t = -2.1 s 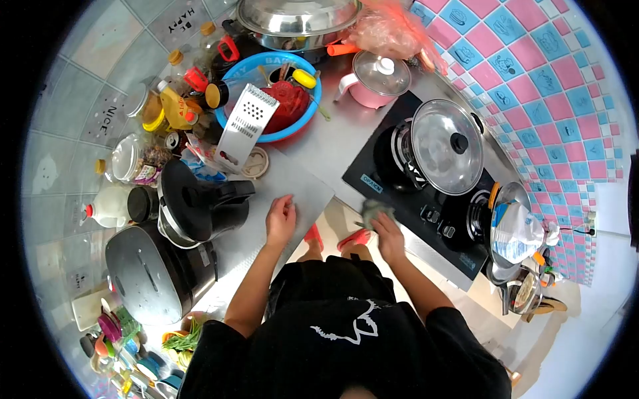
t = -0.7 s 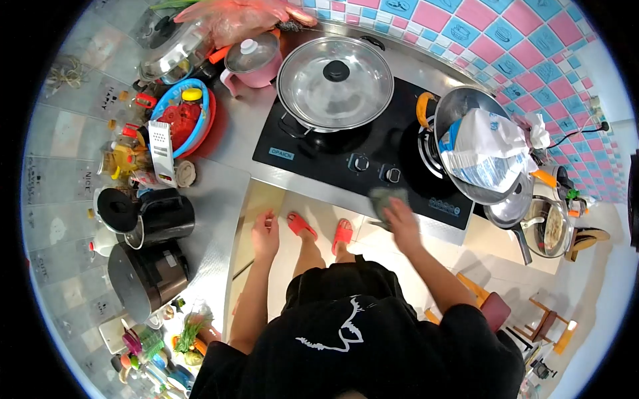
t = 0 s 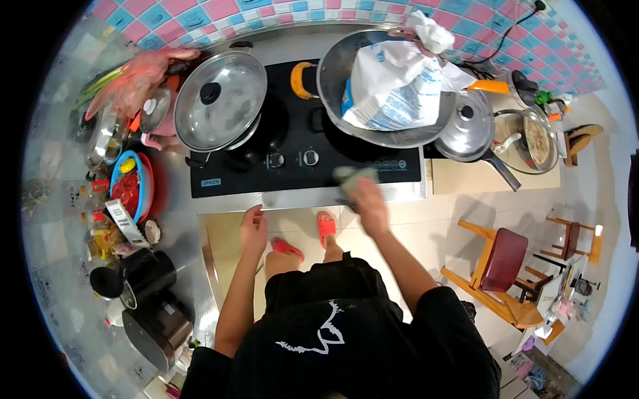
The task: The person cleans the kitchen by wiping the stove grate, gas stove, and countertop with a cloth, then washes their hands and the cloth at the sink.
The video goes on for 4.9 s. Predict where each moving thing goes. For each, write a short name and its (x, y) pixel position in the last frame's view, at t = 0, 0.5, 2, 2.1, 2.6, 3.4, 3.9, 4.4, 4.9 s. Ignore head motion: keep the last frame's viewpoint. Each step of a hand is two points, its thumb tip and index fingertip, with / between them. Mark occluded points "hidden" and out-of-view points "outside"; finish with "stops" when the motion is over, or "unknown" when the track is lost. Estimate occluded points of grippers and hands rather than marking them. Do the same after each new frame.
gray-green cleaning cloth: (354, 183) (304, 198) (162, 221) (159, 216) (157, 227) (194, 294) (207, 338) (209, 335) (206, 353)
bunch of green chives: (216, 371) (216, 371) (216, 371) (216, 371) (216, 371) (216, 371) (216, 371) (211, 376) (209, 383)
left hand: (263, 214)/(261, 204) (245, 240)/(241, 230) (174, 255)/(171, 252) (165, 240)/(160, 238) (162, 237)/(156, 240) (211, 320)/(207, 319) (230, 353)/(228, 354) (204, 369)/(202, 368) (203, 384)/(201, 383)
right hand: (360, 201)/(353, 189) (319, 208)/(309, 199) (174, 223)/(163, 224) (166, 222)/(156, 223) (164, 228)/(156, 229) (199, 293)/(194, 299) (215, 340)/(205, 342) (210, 330)/(208, 340) (214, 362)/(208, 365)

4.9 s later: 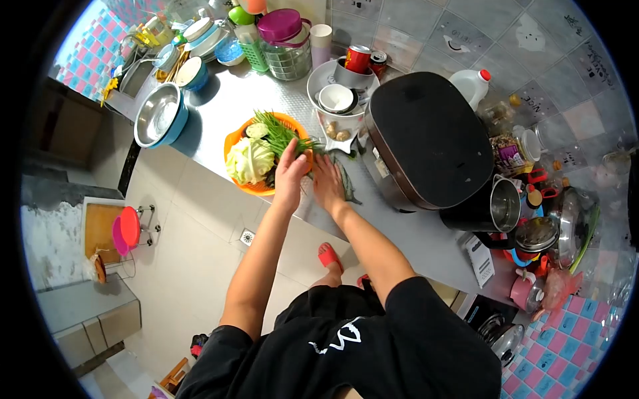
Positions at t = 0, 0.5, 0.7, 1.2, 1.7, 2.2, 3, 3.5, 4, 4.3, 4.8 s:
gray-green cleaning cloth: (339, 180) (367, 211) (370, 210) (356, 204) (348, 203) (340, 194) (297, 126) (291, 148) (290, 142) (289, 139) (309, 172)
orange basket of vegetables: (266, 153) (266, 153) (266, 153) (266, 153) (267, 156) (235, 141) (203, 171) (196, 159) (197, 155) (199, 147) (231, 131)
bunch of green chives: (283, 135) (300, 155) (300, 155) (300, 155) (300, 155) (271, 143) (227, 177) (217, 163) (217, 155) (223, 150) (261, 132)
left hand: (304, 156)/(300, 140) (350, 167)/(352, 156) (352, 165)/(353, 157) (308, 200)/(306, 190) (262, 187)/(258, 186) (228, 175)/(235, 168) (195, 207)/(198, 197) (186, 192)/(189, 185) (187, 189)/(191, 182) (189, 180)/(193, 175) (222, 163)/(225, 157)
right hand: (318, 178)/(316, 159) (351, 217)/(341, 202) (350, 218)/(343, 202) (347, 218)/(340, 202) (343, 214)/(335, 198) (341, 205)/(331, 192) (281, 127)/(295, 111) (288, 158)/(292, 141) (239, 141)/(236, 128) (286, 159)/(279, 143) (265, 170)/(264, 159)

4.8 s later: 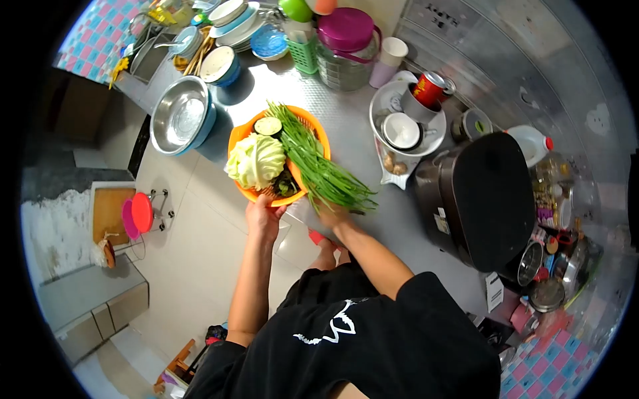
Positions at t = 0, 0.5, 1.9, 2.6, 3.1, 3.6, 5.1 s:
gray-green cleaning cloth: (360, 204) (377, 241) (291, 137) (287, 80) (291, 123) (311, 80) (294, 67)
orange basket of vegetables: (279, 155) (334, 159) (346, 167) stops
bunch of green chives: (316, 163) (369, 164) (377, 165) stops
green utensil holder with utensils: (303, 50) (303, 50) (303, 50) (303, 50) (303, 40) (256, 73) (239, 90)
left hand: (269, 194)/(270, 184) (330, 195)/(330, 186) (213, 206)/(218, 199) (247, 114)/(250, 108) (309, 48)/(291, 36) (258, 90)/(247, 77) (231, 103)/(230, 94)
right hand: (315, 199)/(312, 184) (369, 252)/(366, 237) (272, 140)/(291, 125) (279, 83)/(280, 72) (300, 116)/(307, 112) (306, 80)/(317, 75) (286, 77)/(285, 64)

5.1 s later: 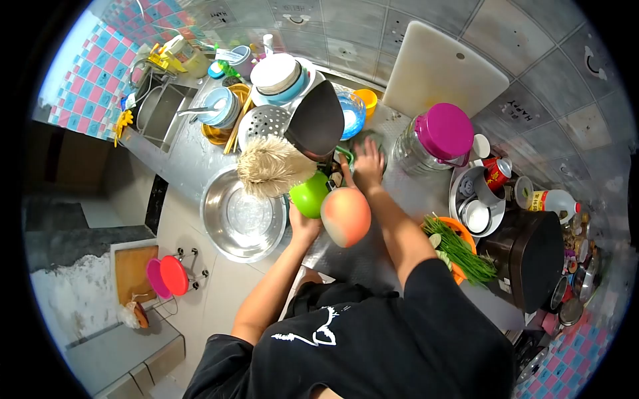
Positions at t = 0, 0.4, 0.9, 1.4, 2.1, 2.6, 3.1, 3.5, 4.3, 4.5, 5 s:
gray-green cleaning cloth: (368, 148) (378, 170) (374, 206) (388, 195) (312, 185) (306, 225) (336, 252) (361, 274) (290, 183) (239, 188) (214, 177)
green utensil holder with utensils: (319, 185) (320, 177) (356, 161) (381, 132) stops
steel bowl nested in blue basin: (244, 214) (244, 214) (244, 214) (244, 214) (244, 214) (247, 213) (243, 225) (344, 219) (369, 198) stops
left hand: (318, 204)/(313, 193) (321, 202)/(313, 190) (369, 180)/(348, 163) (386, 148)/(364, 125) (219, 248)/(207, 243) (236, 244)/(240, 244) (226, 258)/(229, 256) (311, 244)/(314, 242) (238, 246)/(240, 239) (225, 252)/(227, 246) (212, 244)/(214, 239)
right hand: (360, 160)/(357, 144) (375, 180)/(374, 165) (368, 211)/(368, 198) (372, 204)/(383, 188) (316, 195)/(309, 186) (312, 234)/(304, 221) (290, 248)/(295, 242) (352, 277)/(354, 263) (281, 201)/(284, 185) (245, 199)/(240, 187) (217, 193)/(215, 180)

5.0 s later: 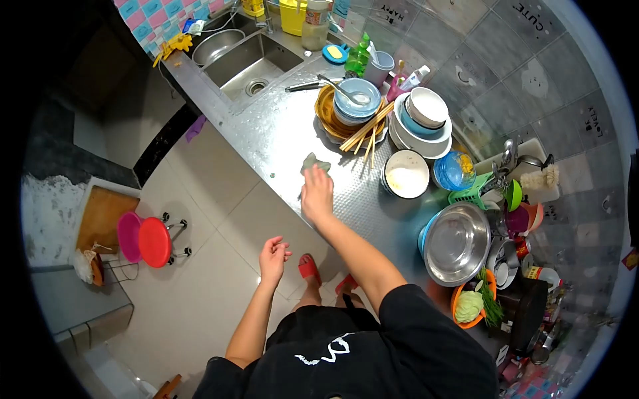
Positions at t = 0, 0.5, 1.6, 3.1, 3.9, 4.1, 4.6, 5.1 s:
gray-green cleaning cloth: (315, 167) (378, 212) hidden (263, 90) (315, 169) (271, 124) (299, 160) (260, 92)
long-handled scrubber brush: (312, 85) (312, 85) (312, 85) (290, 53) (326, 93) stops
left hand: (282, 242)/(281, 235) (285, 201)/(283, 193) (278, 94)/(281, 88) (261, 56)/(264, 54) (291, 99)/(299, 89) (268, 98)/(277, 89) (245, 96)/(255, 86) (228, 89)/(238, 81)
right hand: (310, 185)/(313, 170) (355, 223)/(374, 209) (299, 128)/(314, 118) (267, 99)/(264, 92) (306, 181)/(318, 174) (268, 138)/(274, 131) (304, 175)/(318, 166) (251, 104)/(258, 95)

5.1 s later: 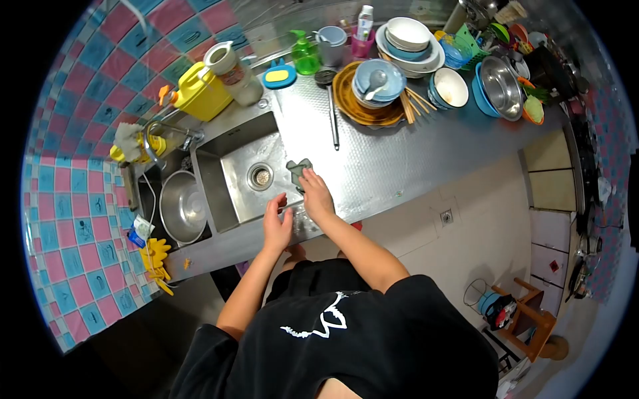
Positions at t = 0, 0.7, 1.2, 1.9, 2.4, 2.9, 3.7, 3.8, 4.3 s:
gray-green cleaning cloth: (300, 173) (304, 204) (258, 228) (214, 241) (180, 254) (227, 232) (204, 179) (219, 182) (199, 177)
left hand: (287, 207)/(282, 192) (246, 217)/(244, 204) (208, 237)/(202, 227) (187, 264)/(179, 259) (173, 269)/(167, 267) (179, 253)/(173, 247) (179, 178)/(174, 170) (182, 155)/(177, 149) (182, 140)/(191, 145)
right hand: (310, 188)/(303, 176) (310, 220)/(314, 198) (255, 239)/(258, 212) (224, 258)/(214, 255) (183, 264)/(175, 260) (228, 225)/(217, 219) (203, 170)/(204, 166) (217, 168)/(217, 166) (199, 163)/(197, 156)

